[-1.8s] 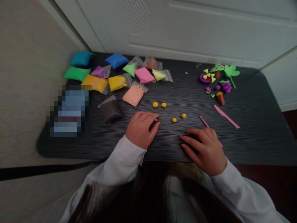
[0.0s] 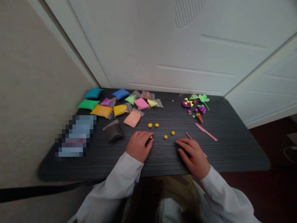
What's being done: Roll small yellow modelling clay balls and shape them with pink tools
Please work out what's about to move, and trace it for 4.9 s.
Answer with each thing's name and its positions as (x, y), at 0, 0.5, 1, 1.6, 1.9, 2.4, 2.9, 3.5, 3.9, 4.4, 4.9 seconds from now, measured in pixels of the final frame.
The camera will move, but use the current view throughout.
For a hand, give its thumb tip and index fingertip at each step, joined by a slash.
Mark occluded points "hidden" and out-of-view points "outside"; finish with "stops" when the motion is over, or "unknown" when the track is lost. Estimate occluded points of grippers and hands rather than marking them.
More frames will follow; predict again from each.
tiny peach clay sliver: hidden hidden hidden hidden (173, 148) (171, 146) (170, 143) (172, 146) (172, 154) (174, 160) (174, 163)
left hand: (153, 139)/(155, 135) (151, 137)/(154, 133) (153, 140)/(157, 134) (162, 152)/(170, 142) (161, 151)/(168, 143) (161, 149)/(167, 140) (161, 147)/(166, 137) (166, 152)/(171, 140) (170, 159)/(175, 152) (169, 164)/(176, 161) (170, 167)/(175, 165)
right hand: (181, 152)/(176, 143) (179, 146)/(175, 144) (178, 145)/(174, 143) (178, 155)/(174, 154) (176, 152)/(174, 150) (173, 151)/(170, 147) (171, 148)/(169, 142) (174, 151)/(170, 146) (174, 159)/(169, 155) (175, 165)/(169, 161) (177, 167)/(173, 160)

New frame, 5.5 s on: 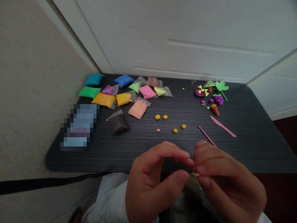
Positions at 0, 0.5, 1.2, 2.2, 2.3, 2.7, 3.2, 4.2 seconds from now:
tiny peach clay sliver: (196, 174) (190, 167) (188, 164) (189, 169) (190, 169) (190, 165) hidden hidden
left hand: (186, 174)/(194, 162) (175, 167)/(185, 172) (178, 167)/(186, 165) (182, 170)/(191, 168) (184, 172)/(191, 169) (184, 168)/(189, 165) (173, 134)/(174, 129) (168, 136)/(169, 132)
right hand: (202, 179)/(200, 177) (193, 174)/(191, 169) (191, 171)/(189, 167) (192, 174)/(191, 167) (192, 175)/(191, 167) (193, 171)/(191, 165) (196, 147)/(193, 146) (184, 143)/(182, 143)

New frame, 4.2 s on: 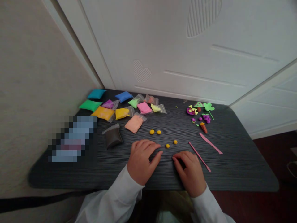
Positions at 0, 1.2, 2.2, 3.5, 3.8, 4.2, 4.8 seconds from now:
thin pink sculpting tool: (200, 157) (200, 157) (200, 157) (200, 157) (200, 157) (200, 157) (202, 148)
left hand: (160, 151)/(162, 147) (174, 171)/(177, 171) (175, 170)/(175, 171) (176, 171)/(176, 172) (176, 169)/(176, 170) (175, 169)/(176, 170) (176, 166)/(176, 168)
right hand: (176, 159)/(173, 158) (180, 174)/(178, 170) (181, 177)/(179, 170) (178, 174)/(176, 170) (179, 176)/(177, 167) (182, 174)/(179, 164) (202, 152)/(203, 149)

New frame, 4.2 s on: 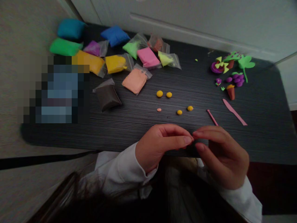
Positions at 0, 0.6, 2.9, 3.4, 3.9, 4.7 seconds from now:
thin pink sculpting tool: (214, 120) (221, 118) hidden hidden hidden (210, 124)
tiny peach clay sliver: (193, 139) (191, 137) (203, 153) (203, 152) (194, 140) (190, 133)
left hand: (192, 140)/(194, 141) (192, 137)/(192, 139) (202, 152)/(205, 155) (202, 153)/(206, 153) (193, 140)/(198, 145) (189, 134)/(193, 139)
right hand: (198, 145)/(198, 135) (221, 122)/(222, 120) unknown

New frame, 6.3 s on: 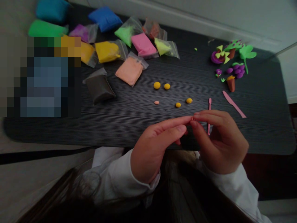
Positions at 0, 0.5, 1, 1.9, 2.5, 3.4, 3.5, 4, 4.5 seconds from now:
small peach clay lump: (157, 102) (157, 102) (157, 102) (160, 103) (181, 116) (174, 116) (177, 118) (176, 121) (184, 125)
left hand: (187, 127)/(195, 119) (188, 129)/(197, 120) (184, 133)/(193, 124) (159, 107)/(158, 105) (179, 123)/(175, 120) (174, 119)/(175, 118) (176, 121)/(174, 121) (174, 121)/(179, 117) (180, 128)/(180, 126)
right hand: (194, 124)/(194, 118) (194, 123)/(193, 119) (193, 128)/(191, 122) (185, 126)/(184, 123) (184, 122)/(183, 121) (187, 124)/(182, 118) (187, 125)/(183, 118) (189, 125)/(187, 121) (187, 128)/(183, 125)

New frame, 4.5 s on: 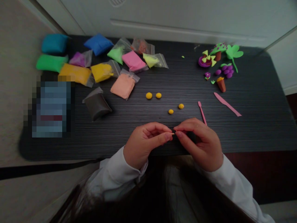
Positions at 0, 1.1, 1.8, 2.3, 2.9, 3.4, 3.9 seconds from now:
small peach clay lump: (172, 134) (166, 130) (153, 115) (156, 119) (151, 114) (152, 111) (151, 109)
left hand: (172, 136)/(171, 133) (166, 129)/(165, 129) (154, 118)/(155, 110) (156, 120)/(153, 118) (153, 114)/(153, 109) (153, 114)/(153, 108) (152, 111)/(151, 108)
right hand: (179, 134)/(174, 132) (194, 131)/(193, 135) (190, 129)/(189, 133) (186, 130)/(186, 133) (186, 129)/(182, 128) (187, 129)/(185, 135) (179, 133)/(178, 134)

